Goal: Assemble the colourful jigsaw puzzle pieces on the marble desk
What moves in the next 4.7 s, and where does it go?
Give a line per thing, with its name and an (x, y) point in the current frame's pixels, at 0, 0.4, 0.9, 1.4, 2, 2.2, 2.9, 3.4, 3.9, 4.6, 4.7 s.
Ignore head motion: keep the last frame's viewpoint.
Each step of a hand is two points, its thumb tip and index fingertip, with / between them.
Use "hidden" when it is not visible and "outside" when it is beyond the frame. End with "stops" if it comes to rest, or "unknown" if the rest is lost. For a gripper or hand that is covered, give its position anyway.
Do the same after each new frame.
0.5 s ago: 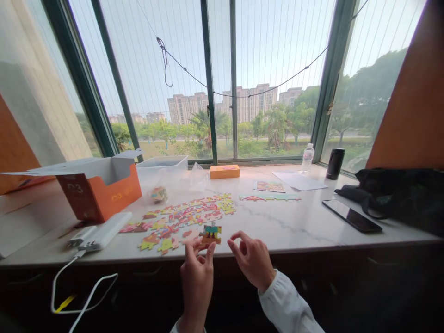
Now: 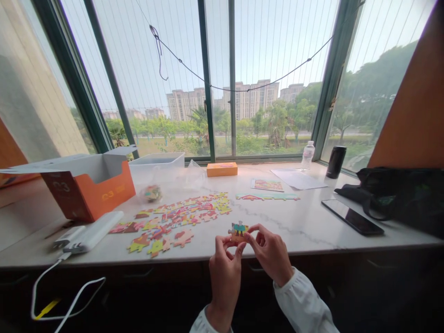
teal and brown puzzle piece: (238, 232) (251, 228) (229, 235) (99, 256) (109, 258) (109, 257) (107, 254) stops
left hand: (243, 243)/(232, 243) (254, 239)/(246, 237) (232, 250)/(224, 245) (100, 266)/(86, 269) (109, 263)/(96, 264) (111, 264)/(108, 257) (116, 271)/(126, 248) (122, 278)/(135, 252) (158, 255)/(165, 246) (161, 266)/(166, 252) (164, 264)/(169, 250)
right hand: (246, 235)/(248, 235) (256, 227)/(258, 225) (234, 235)/(238, 232) (214, 241)/(216, 238) (215, 244)/(217, 240) stops

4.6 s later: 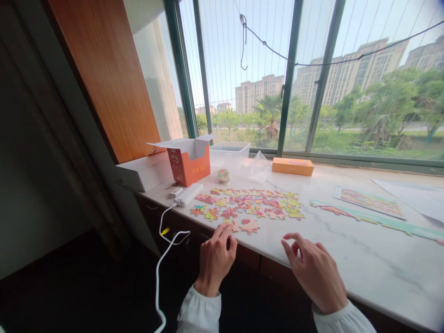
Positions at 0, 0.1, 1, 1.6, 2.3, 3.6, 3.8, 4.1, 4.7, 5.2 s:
red patterned puzzle piece: (275, 213) (275, 213) (275, 213) (275, 213) (275, 213) (275, 213) (275, 213) (275, 213) (273, 208) (276, 195)
left hand: (231, 236)/(235, 226) (233, 236)/(237, 226) (248, 236)/(252, 226) (242, 225)/(245, 220) (249, 221)/(246, 216) (248, 212)/(245, 228) (247, 213)/(245, 228) (248, 212)/(246, 225) (247, 211)/(245, 223) (247, 209)/(244, 220)
right hand: (283, 244)/(286, 240) (284, 245)/(285, 241) (284, 244)/(285, 240) (285, 242)/(285, 241) (284, 242)/(284, 241) (285, 242)/(284, 241) (283, 242)/(283, 242) (283, 222)/(284, 223) (275, 204)/(280, 200) (276, 204)/(277, 193)

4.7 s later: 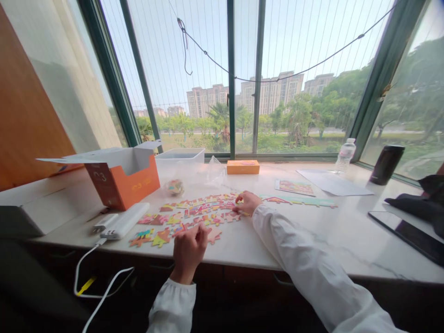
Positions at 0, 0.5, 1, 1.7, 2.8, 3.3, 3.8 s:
red patterned puzzle piece: (232, 213) (233, 200) (233, 198) (232, 196) (306, 192) (301, 202) (295, 204)
left hand: (204, 225)/(203, 240) (203, 224)/(202, 236) (203, 224)/(202, 237) (203, 224)/(202, 237) (252, 224)/(246, 235) (284, 200)/(281, 204) (288, 207)/(288, 210)
right hand: (233, 209)/(237, 203) (233, 209)/(233, 198) (232, 200)/(233, 195) (232, 202)/(235, 197) (307, 190)/(306, 192) (297, 199)/(299, 199) (292, 202)/(294, 201)

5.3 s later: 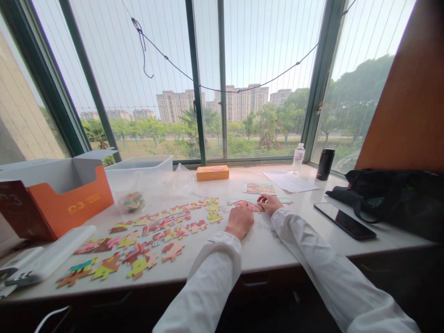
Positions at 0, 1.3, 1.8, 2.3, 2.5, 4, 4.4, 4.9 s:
left hand: (251, 211)/(251, 213) (245, 208)/(249, 207) (247, 210)/(251, 209) (247, 215)/(250, 214) (246, 213)/(248, 212) (236, 212)/(237, 212) (231, 210)/(232, 208) (231, 209)/(232, 208)
right hand: (259, 204)/(258, 202) (270, 200)/(270, 198) (271, 201)/(272, 198) (271, 203)/(271, 200) (274, 200)/(277, 197) (278, 200)/(279, 199) (290, 200)/(289, 191) (288, 200)/(285, 194)

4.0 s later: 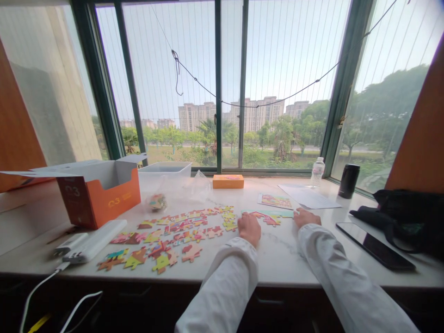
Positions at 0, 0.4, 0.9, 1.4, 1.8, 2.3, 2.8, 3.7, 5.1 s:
right hand: (296, 213)/(296, 212) (309, 214)/(308, 205) (307, 215)/(304, 208) (308, 216)/(303, 209) (309, 216)/(303, 209) (307, 216)/(301, 210) (307, 217)/(300, 210) (310, 212)/(307, 209) (305, 208)/(299, 205)

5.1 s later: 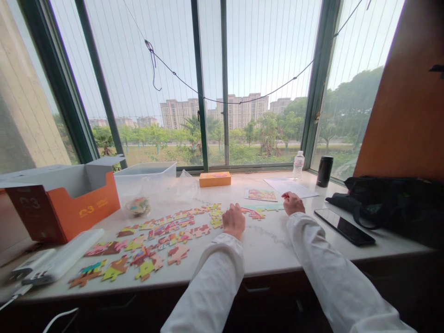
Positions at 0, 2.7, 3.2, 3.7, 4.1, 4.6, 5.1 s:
right hand: (288, 200)/(282, 198) (274, 233)/(274, 234) (274, 241)/(275, 238) (230, 255)/(231, 249) (181, 239)/(182, 238) (172, 255)/(174, 253) (172, 272)/(172, 253)

